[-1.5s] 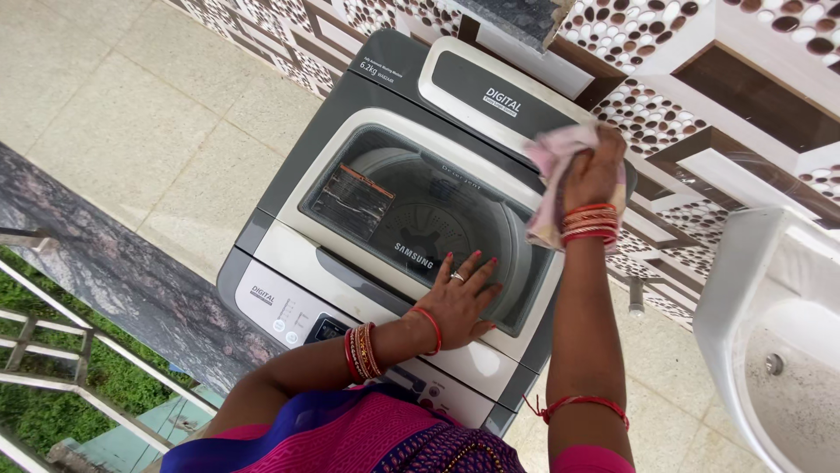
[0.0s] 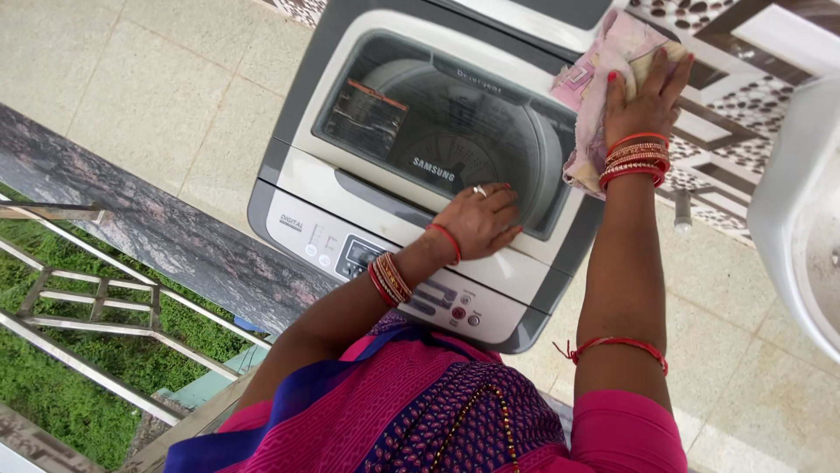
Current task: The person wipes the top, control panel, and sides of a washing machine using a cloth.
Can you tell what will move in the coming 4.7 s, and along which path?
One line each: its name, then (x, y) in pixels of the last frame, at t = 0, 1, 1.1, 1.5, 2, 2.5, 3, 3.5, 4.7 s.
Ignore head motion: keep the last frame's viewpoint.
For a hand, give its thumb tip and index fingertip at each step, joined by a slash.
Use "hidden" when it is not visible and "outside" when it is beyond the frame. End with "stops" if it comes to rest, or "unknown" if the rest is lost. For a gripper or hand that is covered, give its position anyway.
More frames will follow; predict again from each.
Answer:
pink and yellow cloth: (614, 92) (525, 278) (503, 263) (335, 174) (341, 230) (516, 318) (556, 308) (476, 227) outside
left hand: (517, 231)/(511, 215) (384, 224)/(385, 178) (359, 210)/(356, 161) (290, 202)/(277, 144) (308, 283)/(306, 213) (479, 357)/(504, 300) (530, 345)/(565, 293) (458, 264)/(439, 199) (359, 122)/(343, 60)
right hand: (616, 78)/(668, 51) (513, 255)/(526, 239) (493, 236)/(505, 222) (296, 193)/(294, 146) (293, 260)/(296, 228) (469, 324)/(475, 301) (538, 316)/(561, 293) (451, 225)/(450, 202) outside

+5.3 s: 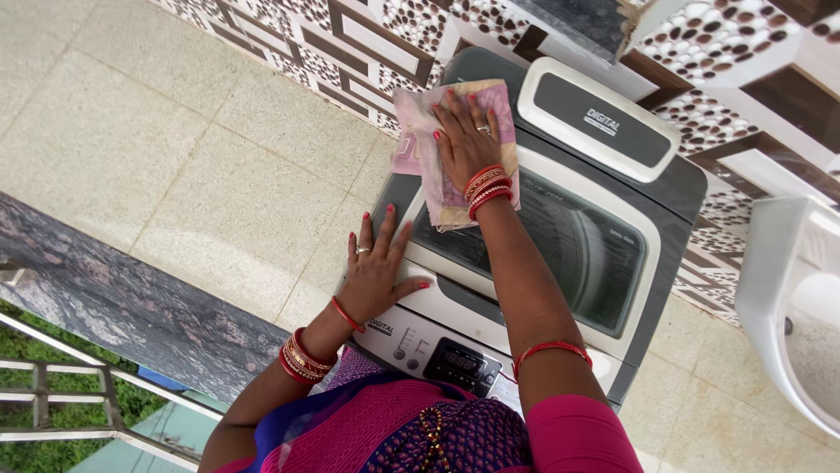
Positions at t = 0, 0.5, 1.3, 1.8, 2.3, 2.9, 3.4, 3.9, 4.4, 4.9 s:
pink and yellow cloth: (455, 147) (590, 216) (612, 282) (509, 222) (491, 250) (598, 282) (595, 375) (454, 346) (398, 333) (573, 412)
left hand: (429, 286)/(405, 223) (477, 327)/(456, 263) (469, 336)/(466, 273) (441, 340)/(444, 283) (441, 346)/(441, 295) (458, 346)/(455, 299) (460, 368)/(462, 318) (358, 371)/(369, 309) (346, 368)/(357, 307) (504, 433)/(551, 380)
right hand: (441, 134)/(436, 108) (586, 209)/(596, 177) (593, 265)/(624, 250) (486, 195)/(487, 167) (463, 267)/(446, 244) (610, 286)/(610, 270) (626, 364)/(632, 345) (422, 333)/(444, 309) (359, 342)/(374, 320) (533, 397)/(562, 381)

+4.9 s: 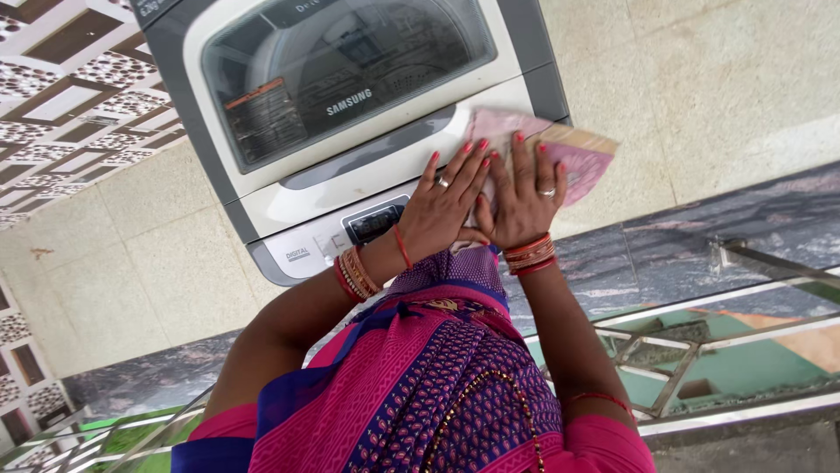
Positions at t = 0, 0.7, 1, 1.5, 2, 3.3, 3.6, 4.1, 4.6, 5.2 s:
pink and yellow cloth: (532, 164) (590, 150) (457, 210) (322, 236) (365, 201) (491, 146) (388, 219) (334, 280) (276, 119) (260, 70)
left hand: (492, 242)/(484, 159) (513, 232)/(579, 150) (393, 273)/(435, 204) (279, 300)/(274, 239) (323, 258)/(331, 177) (452, 184)/(462, 95) (353, 240)/(367, 175) (288, 276)/(299, 249) (257, 250)/(261, 204) (230, 280)/(246, 241)
right hand: (480, 189)/(495, 150) (558, 182)/(601, 158) (419, 230)/(463, 210) (288, 254)/(273, 235) (326, 202)/(339, 166) (468, 113)/(483, 77) (357, 189)/(373, 163) (295, 274)/(312, 245) (247, 137)/(238, 85) (233, 108)/(236, 87)

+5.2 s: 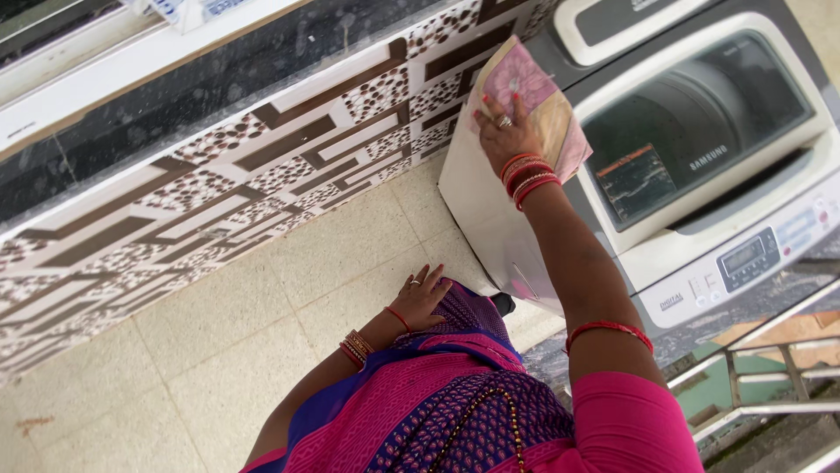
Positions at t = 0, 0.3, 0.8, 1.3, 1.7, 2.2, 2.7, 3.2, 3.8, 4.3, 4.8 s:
pink and yellow cloth: (528, 112) (563, 197) (645, 274) (783, 177) (799, 51) outside outside (549, 97) (630, 157) (760, 87) (797, 146)
left hand: (443, 322)/(449, 281) (440, 311)/(456, 277) (507, 294)/(533, 278) (608, 182)/(612, 162) (612, 155)/(601, 126) (626, 156)/(621, 134) (626, 178)/(621, 153) (617, 215)/(597, 159) (634, 221)/(637, 184) (696, 229)/(678, 197) (696, 231)/(683, 201)
right hand: (492, 147)/(483, 133) (526, 220)/(515, 191) (613, 269)/(642, 241) (755, 157)/(784, 131) (789, 27)/(799, 1) outside outside (510, 136)/(494, 117) (581, 186)/(589, 138) (721, 78)/(735, 43) (776, 134)/(804, 117)

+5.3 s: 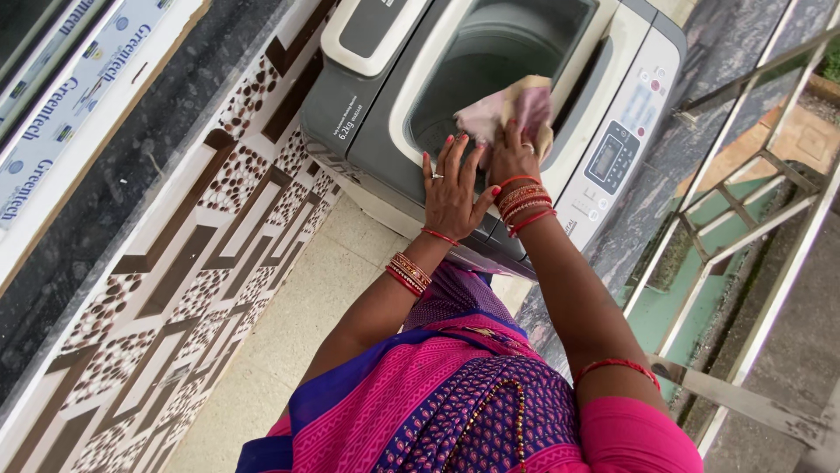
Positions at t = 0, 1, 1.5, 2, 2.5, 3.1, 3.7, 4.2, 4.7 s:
pink and yellow cloth: (512, 118) (602, 114) (617, 12) (599, 4) (602, 19) outside outside (519, 31) outside
left hand: (496, 186)/(476, 145) (607, 144)/(581, 92) (605, 29)/outside (600, 25)/outside (622, 25)/outside outside outside outside outside
right hand: (496, 159)/(503, 129) (563, 152)/(569, 109) (586, 44)/(581, 5) (577, 42)/(570, 2) (602, 51)/(581, 16) (584, 14)/outside outside (469, 31)/(453, 28) outside

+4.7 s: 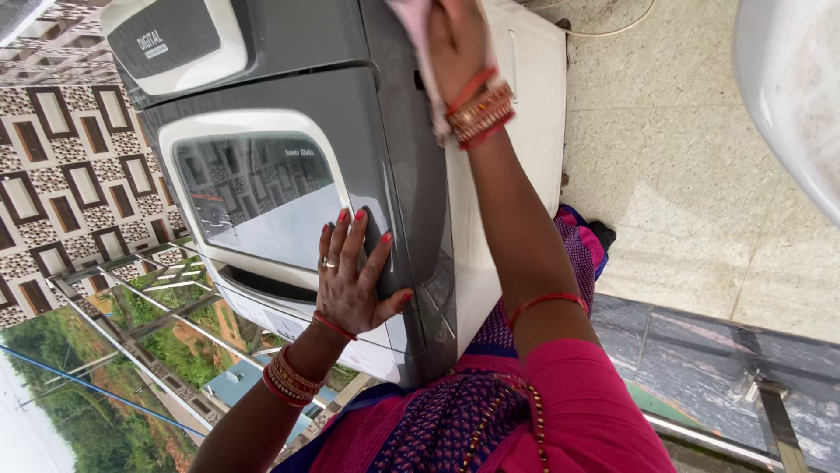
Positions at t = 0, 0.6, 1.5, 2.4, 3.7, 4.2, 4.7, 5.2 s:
pink and yellow cloth: (427, 46) (465, 118) (350, 304) (269, 257) (271, 119) (369, 26) (204, 107) (185, 15)
left hand: (409, 293)/(387, 234) (386, 273)/(362, 218) (238, 305)/(218, 273) (272, 311)/(251, 278) (284, 323)/(268, 286) (281, 337)/(267, 299) stops
right hand: (428, 77)/(431, 30) (448, 141)/(450, 108) (338, 329)/(329, 296) (274, 273)/(259, 253) (260, 131)/(247, 79) (321, 16)/outside (204, 133)/(181, 87) (164, 16)/outside

